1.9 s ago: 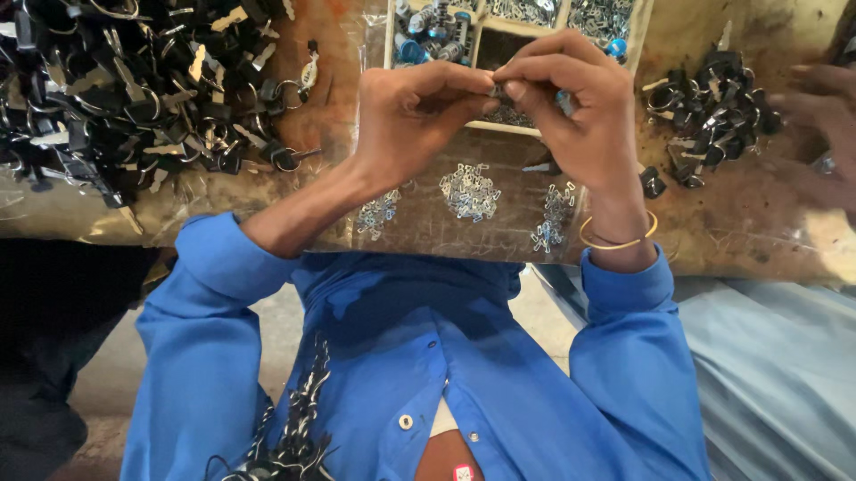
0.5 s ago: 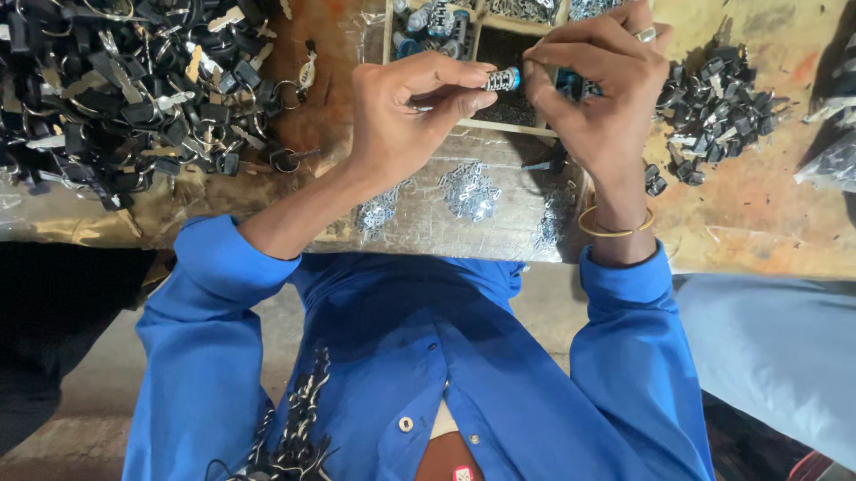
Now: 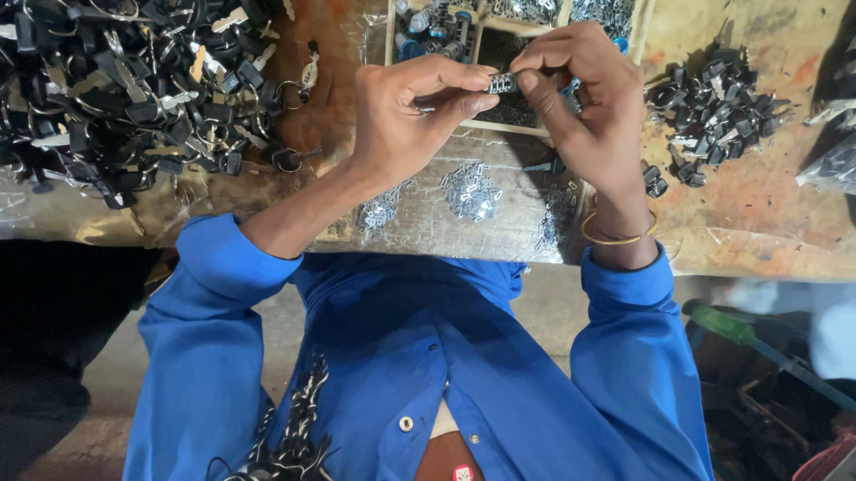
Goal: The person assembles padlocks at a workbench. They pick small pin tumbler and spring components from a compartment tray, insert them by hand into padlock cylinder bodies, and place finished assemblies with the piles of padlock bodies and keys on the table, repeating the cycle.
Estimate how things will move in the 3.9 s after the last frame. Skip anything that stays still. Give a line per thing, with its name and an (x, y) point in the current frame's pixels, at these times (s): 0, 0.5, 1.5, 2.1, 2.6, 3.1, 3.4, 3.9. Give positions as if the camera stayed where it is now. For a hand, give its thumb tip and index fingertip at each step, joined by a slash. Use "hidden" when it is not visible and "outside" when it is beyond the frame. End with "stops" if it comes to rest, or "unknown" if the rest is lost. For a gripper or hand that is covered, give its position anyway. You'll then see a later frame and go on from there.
slotted lock cylinder with blue cap: (502, 83) outside (489, 258) (506, 251) (500, 255) (435, 247) (448, 249) (496, 253)
left hand: (480, 95)/(481, 82) outside (483, 268)/(480, 248) (499, 265)/(494, 251) (489, 266)/(489, 252) (427, 261)/(421, 249) (440, 262)/(435, 250) (488, 268)/(483, 255)
right hand: (527, 82)/(529, 73) outside (551, 272)/(574, 243) (538, 265)/(545, 260) (511, 264)/(534, 245) (473, 271)/(476, 243) (474, 271)/(482, 235) (535, 257)/(538, 254)

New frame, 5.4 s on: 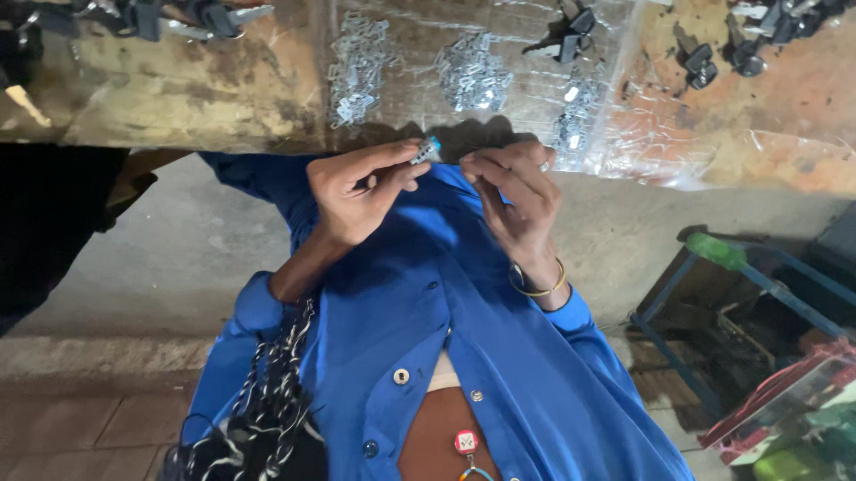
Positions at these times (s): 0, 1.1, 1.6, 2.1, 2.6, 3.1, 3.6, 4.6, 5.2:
slotted lock cylinder with blue cap: (425, 151) (413, 147) (420, 150) (419, 150) (451, 176) (432, 160) (422, 150) (404, 142) (417, 145)
left hand: (411, 167)/(410, 148) (400, 165)/(396, 144) (406, 169)/(403, 149) (407, 167)/(406, 149) (431, 189)/(438, 179) (419, 175)/(417, 158) (408, 165)/(405, 148) (393, 161)/(387, 142) (404, 164)/(399, 146)
right hand: (465, 169)/(470, 162) (448, 174)/(480, 132) (456, 156)/(460, 139) (452, 183)/(451, 180) (458, 192)/(468, 183) (512, 175)/(561, 140) (478, 178)/(485, 173) (446, 169)/(448, 161) (423, 164)/(439, 157)

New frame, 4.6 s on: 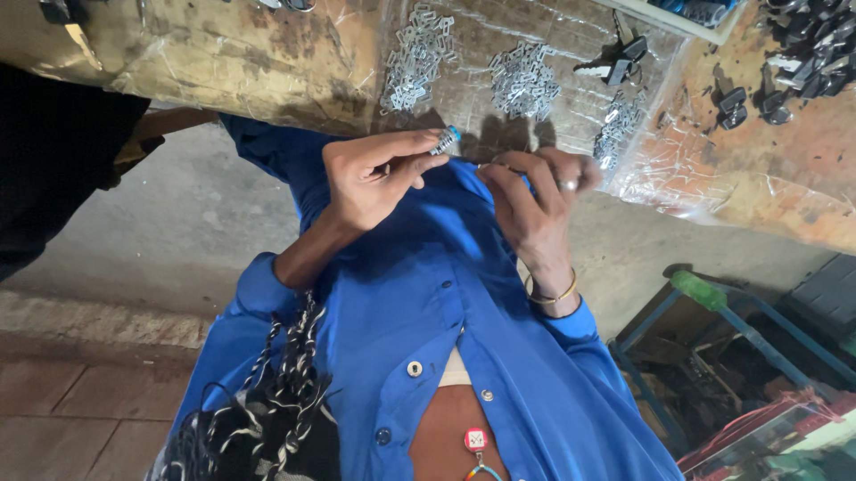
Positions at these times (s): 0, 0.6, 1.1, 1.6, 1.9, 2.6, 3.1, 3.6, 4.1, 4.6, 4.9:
slotted lock cylinder with blue cap: (445, 140) (458, 145) (486, 175) (481, 153) (475, 164) hidden hidden hidden hidden hidden hidden
black-headed keys on a ring: (621, 60) (621, 60) (621, 60) (584, 161) (525, 171) hidden hidden hidden hidden hidden hidden
black-headed keys on a ring: (730, 106) (730, 106) (730, 106) (730, 106) (730, 106) (730, 106) (746, 124) (631, 46) (599, 72) (603, 58) (603, 58)
left hand: (431, 157)/(430, 137) (442, 161)/(442, 143) (468, 191)/(483, 175) (476, 157)/(479, 141) (473, 172)/(474, 154) (470, 219)/(466, 194) (547, 111)/(560, 82) outside outside outside outside
right hand: (481, 171)/(487, 164) (463, 163)/(481, 159) (480, 194)/(499, 168) (586, 160)/(599, 145) (498, 180)/(515, 159) (788, 116)/(846, 79) (763, 118)/(780, 115) (611, 92)/(618, 68) (639, 48)/(643, 19) outside outside

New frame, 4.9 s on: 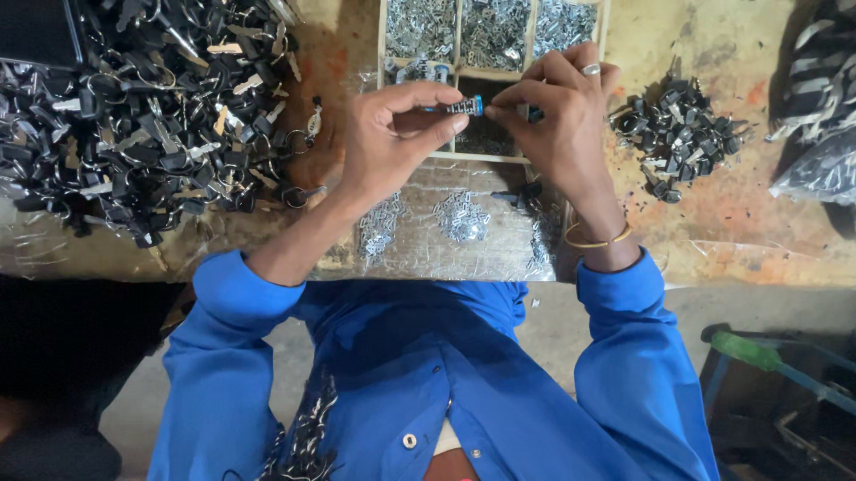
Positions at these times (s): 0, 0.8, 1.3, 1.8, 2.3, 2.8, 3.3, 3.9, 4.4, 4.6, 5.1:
slotted lock cylinder with blue cap: (464, 107) (467, 114) (463, 111) (460, 115) (456, 116) (453, 114) (459, 127) (460, 122) (452, 121) (461, 114) (463, 113)
left hand: (458, 122)/(457, 95) (461, 129)/(459, 107) (458, 128)/(454, 111) (458, 128)/(454, 111) (456, 126)/(451, 111) (453, 126)/(452, 111) (460, 139)/(454, 118) (456, 131)/(453, 111) (449, 131)/(447, 117) stops
right hand: (495, 114)/(501, 105) (484, 112)/(474, 103) (476, 113)/(477, 98) (473, 116)/(471, 107) (463, 117)/(461, 109) (474, 120)/(458, 108) (478, 138)/(462, 121) (475, 112)/(476, 101) (461, 123)/(456, 111) (490, 101)/(487, 89) (493, 111)/(485, 98)

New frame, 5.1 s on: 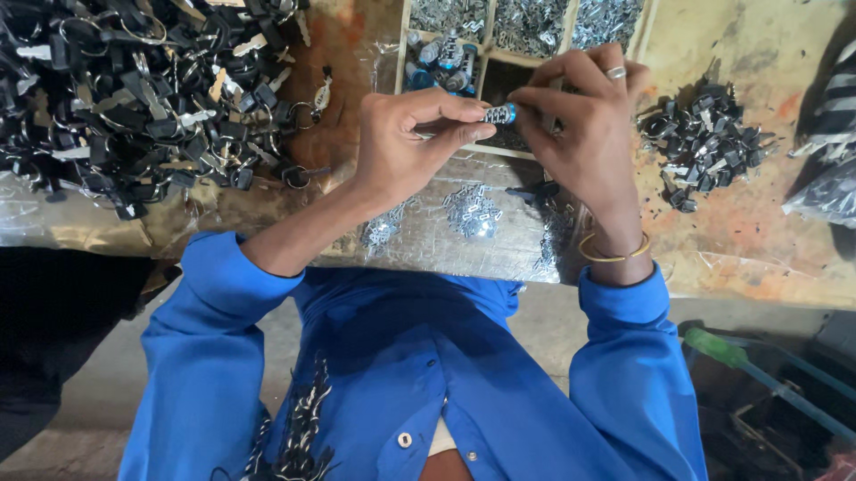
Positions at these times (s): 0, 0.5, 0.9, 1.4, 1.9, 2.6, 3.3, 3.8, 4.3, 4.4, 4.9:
slotted lock cylinder with blue cap: (499, 115) (498, 117) (492, 118) (495, 119) (492, 119) (489, 117) (493, 119) (449, 201) (344, 259) (353, 266) (394, 281)
left hand: (483, 127)/(478, 115) (488, 131)/(485, 116) (482, 127)/(480, 114) (484, 128)/(482, 116) (478, 126)/(478, 113) (482, 129)/(477, 114) (482, 132)/(477, 119) (432, 212)/(420, 196) (338, 269)/(335, 248) (346, 278)/(343, 256) (390, 289)/(386, 269)
right hand: (527, 113)/(523, 99) (514, 106)/(511, 101) (508, 112)/(502, 105) (514, 111)/(505, 106) (506, 111)/(499, 106) (510, 115)/(505, 105) (590, 123)/(589, 86) (497, 245)/(501, 227) (395, 266)/(409, 236) (403, 276)/(420, 243) (443, 278)/(439, 274)

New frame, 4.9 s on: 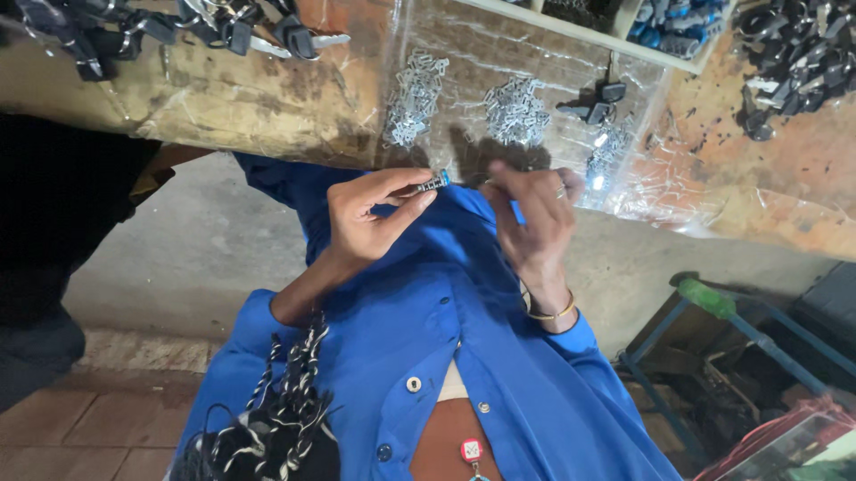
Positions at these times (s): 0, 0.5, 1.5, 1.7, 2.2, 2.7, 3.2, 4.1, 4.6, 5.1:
slotted lock cylinder with blue cap: (432, 183) (442, 173) (447, 179) (446, 179) (449, 184) (465, 200) (461, 185) (440, 175) (443, 172) (446, 170)
left hand: (427, 193)/(424, 168) (436, 190)/(434, 164) (438, 197)/(437, 173) (439, 197)/(438, 177) (442, 198)/(439, 178) (455, 213)/(454, 197) (452, 201)/(449, 181) (428, 192)/(426, 172) (435, 190)/(432, 169) (421, 188)/(428, 172)
right hand: (489, 185)/(488, 178) (471, 181)/(469, 166) (487, 188)/(490, 184) (473, 188)/(480, 184) (458, 190)/(476, 187) (553, 217)/(570, 208) (479, 206)/(488, 201) (479, 202)/(487, 191) (461, 187)/(467, 183) (444, 193)/(460, 186)

